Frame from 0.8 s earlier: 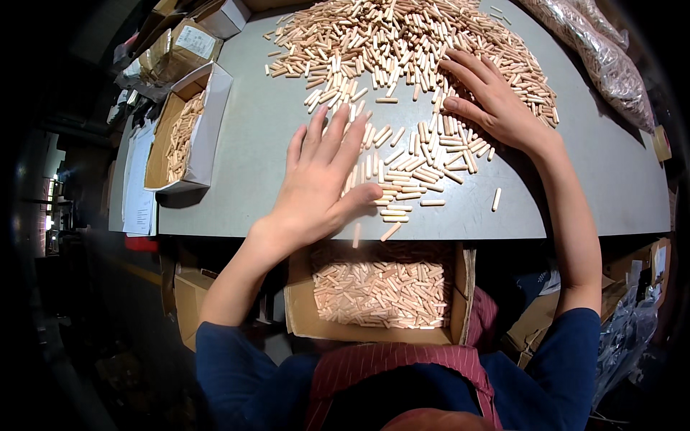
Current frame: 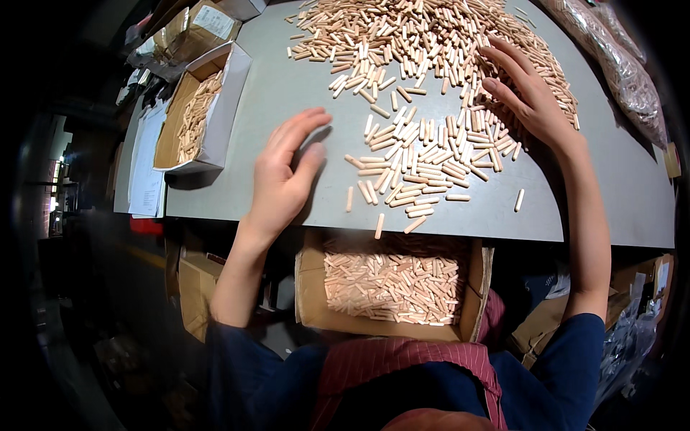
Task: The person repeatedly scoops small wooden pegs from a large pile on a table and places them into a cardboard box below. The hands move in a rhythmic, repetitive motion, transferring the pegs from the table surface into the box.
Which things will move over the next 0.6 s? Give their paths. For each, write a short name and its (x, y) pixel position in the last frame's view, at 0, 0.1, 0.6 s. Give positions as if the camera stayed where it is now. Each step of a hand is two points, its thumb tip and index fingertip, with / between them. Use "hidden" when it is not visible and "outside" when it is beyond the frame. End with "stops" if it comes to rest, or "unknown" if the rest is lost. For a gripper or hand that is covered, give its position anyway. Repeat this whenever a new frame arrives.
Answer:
left hand: (321, 148)/(326, 122) (333, 157)/(339, 137) (337, 152)/(336, 150)

